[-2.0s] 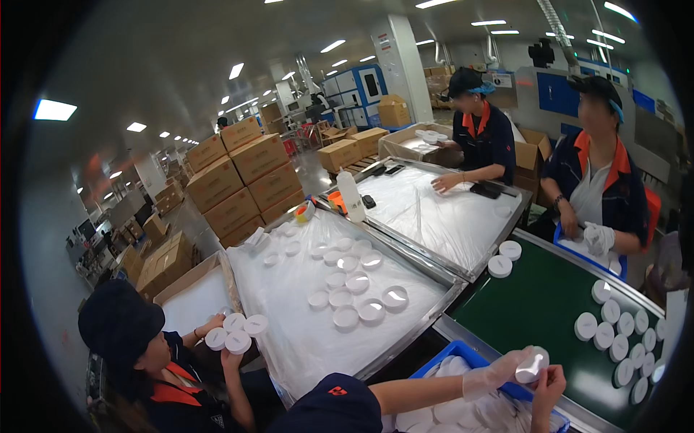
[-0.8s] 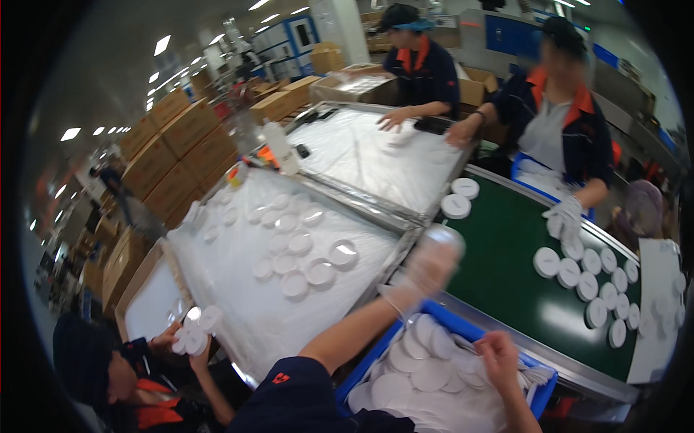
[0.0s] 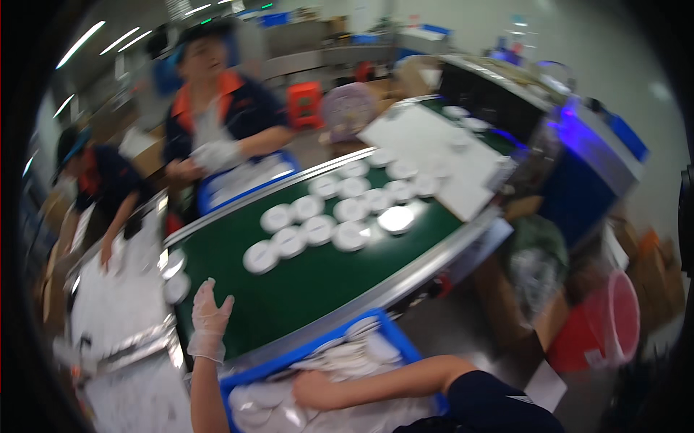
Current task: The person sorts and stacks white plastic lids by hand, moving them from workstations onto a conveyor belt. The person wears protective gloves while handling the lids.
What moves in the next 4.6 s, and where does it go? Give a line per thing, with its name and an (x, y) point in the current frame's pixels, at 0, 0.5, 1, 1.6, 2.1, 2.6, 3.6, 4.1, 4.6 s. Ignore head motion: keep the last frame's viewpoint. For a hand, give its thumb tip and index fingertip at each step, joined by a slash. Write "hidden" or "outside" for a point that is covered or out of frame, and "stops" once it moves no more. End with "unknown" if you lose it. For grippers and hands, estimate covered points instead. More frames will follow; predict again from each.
white plastic lid: (260, 257) (259, 288) (257, 329) (263, 332) (273, 335) (276, 324) hidden hidden hidden
white plastic lid: (287, 242) (287, 242) (287, 242) (287, 242) (287, 242) (287, 242) (287, 242) (254, 286) (261, 336)
thin white liner disc: hidden hidden hidden hidden hidden hidden (267, 390) (262, 368) (257, 338)
left hand: (229, 301)/(209, 281) (256, 290)/(247, 272) (235, 319)/(251, 303) (246, 325)/(262, 314) (266, 331)/(272, 328) (298, 345)/(291, 337) (205, 309)/(187, 295) (256, 283)/(237, 271) (223, 322)/(249, 308)
right hand: (307, 396)/(307, 393) (291, 392)/(290, 388) (289, 387)/(291, 385) (279, 323)/(282, 320) (281, 330)/(282, 320) (292, 321)/(287, 313) (316, 407)/(286, 387) (304, 405)/(296, 394) (286, 384)/(285, 380)

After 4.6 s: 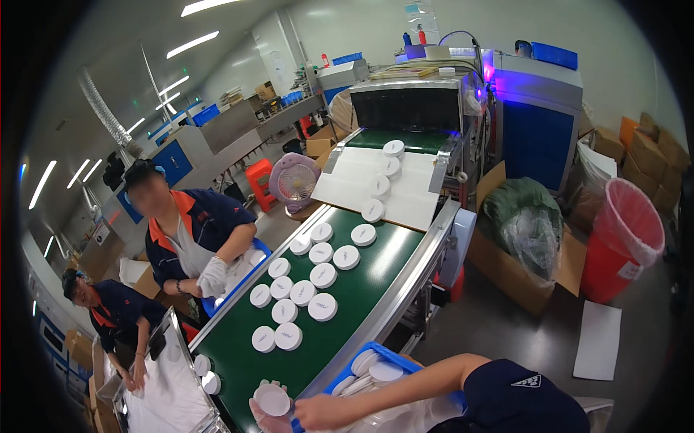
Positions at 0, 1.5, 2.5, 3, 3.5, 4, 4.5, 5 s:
white plastic lid: (271, 399) outside hidden hidden hidden hidden hidden hidden
white plastic lid: (264, 339) (284, 394) outside hidden hidden hidden hidden hidden
white plastic lid: (284, 312) (284, 312) (284, 312) (259, 353) hidden hidden hidden hidden
left hand: (247, 398)/(265, 382) (309, 383)/(282, 378) outside (294, 353)/(266, 334) (284, 373)/(261, 363) (282, 361)/(265, 352) (277, 352)/(262, 346) (289, 356)/(288, 348)
right hand: (311, 432)/(309, 428) (313, 373)/(309, 370) outside outside outside/(338, 428) (344, 407)/(337, 396) (315, 395)/(307, 385) (307, 397)/(301, 387)

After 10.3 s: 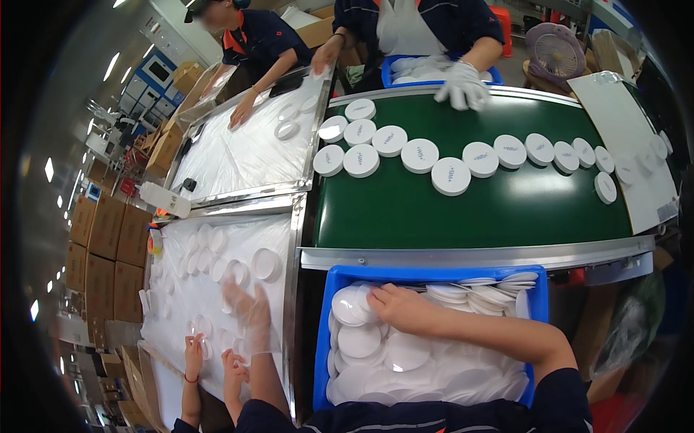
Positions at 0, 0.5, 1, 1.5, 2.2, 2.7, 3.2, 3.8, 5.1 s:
white plastic lid: (361, 160) (371, 175) (407, 271) (402, 287) (410, 282) (265, 277) (261, 269) stops
white plastic lid: (451, 176) (451, 176) (451, 176) (451, 176) (451, 176) (451, 176) (451, 176) (422, 256) (436, 263)
thin white liner disc: (363, 301) (373, 303) (402, 267) (392, 277) (399, 273) hidden hidden hidden hidden
left hand: (258, 280)/(239, 271) (379, 186)/(360, 151) (392, 246)/(396, 243) (401, 272)/(397, 257) (403, 264)/(396, 253) (288, 285)/(280, 289) (353, 231)/(330, 206) (404, 237)/(403, 214) (447, 278)/(447, 266)
right hand: (385, 310)/(374, 296) (389, 299)/(387, 293) (423, 258)/(433, 260) (411, 283)/(405, 261) (420, 264)/(418, 253) (388, 327)/(388, 306) (404, 327)/(404, 311) (404, 334)/(407, 325) (457, 255)/(452, 256)

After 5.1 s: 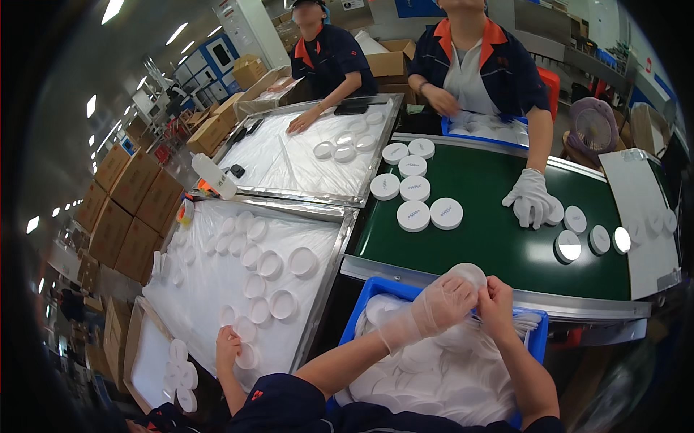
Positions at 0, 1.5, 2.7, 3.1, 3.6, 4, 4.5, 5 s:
white plastic lid: (413, 215) (414, 239) (304, 262) hidden hidden hidden hidden hidden
white plastic lid: (446, 213) (446, 213) (446, 213) (441, 233) (455, 248) (452, 265) (295, 254) (319, 256)
thin white liner disc: hidden hidden (381, 314) (388, 322) (472, 270) (453, 266) (293, 255) hidden
thin white liner disc: hidden hidden hidden hidden hidden hidden (389, 319) (371, 313)
left hand: (467, 302)/(470, 291) (409, 230)/(412, 224) (402, 230)/(387, 201) (448, 236)/(434, 215) (435, 238)/(449, 244) (447, 258)/(445, 254) (299, 254)/(275, 238) (411, 211)/(402, 183)
right hand: (478, 288)/(473, 288) (423, 312)/(422, 309) (402, 325)/(398, 309) (403, 331)/(400, 317) (491, 260)/(490, 263) (464, 273)/(477, 281) (402, 346)/(404, 324) (391, 323)/(393, 313)

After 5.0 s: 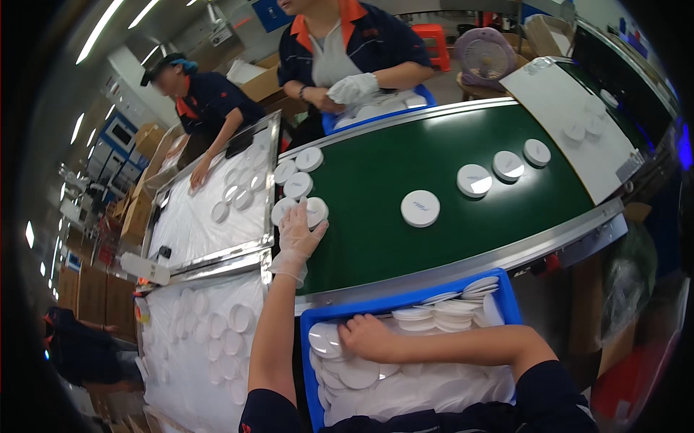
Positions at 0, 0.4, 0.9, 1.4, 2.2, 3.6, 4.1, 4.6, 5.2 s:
white plastic lid: (314, 211) (349, 235) (352, 269) (303, 257) (241, 319) hidden hidden hidden hidden
white plastic lid: (420, 208) (420, 208) (420, 208) (420, 208) (420, 208) (415, 304) (334, 256) (367, 268) (387, 252)
thin white liner disc: (330, 339) (332, 337) (381, 279) (307, 255) hidden hidden hidden hidden hidden
left hand: (325, 225)/(305, 201) (348, 236)/(338, 216) (333, 260)/(357, 250) (306, 260)/(290, 246) (374, 234)/(360, 204) (422, 347)/(395, 272) (334, 270)/(328, 243) (370, 262)/(372, 254) (404, 281)/(397, 269)
right hand: (352, 340)/(351, 330) (350, 343)/(348, 332) (398, 279)/(402, 278) (395, 289)/(411, 288) (357, 342)/(350, 328) (369, 345)/(367, 343) (366, 309)/(363, 308) (387, 262)/(387, 245) (408, 246)/(400, 248)

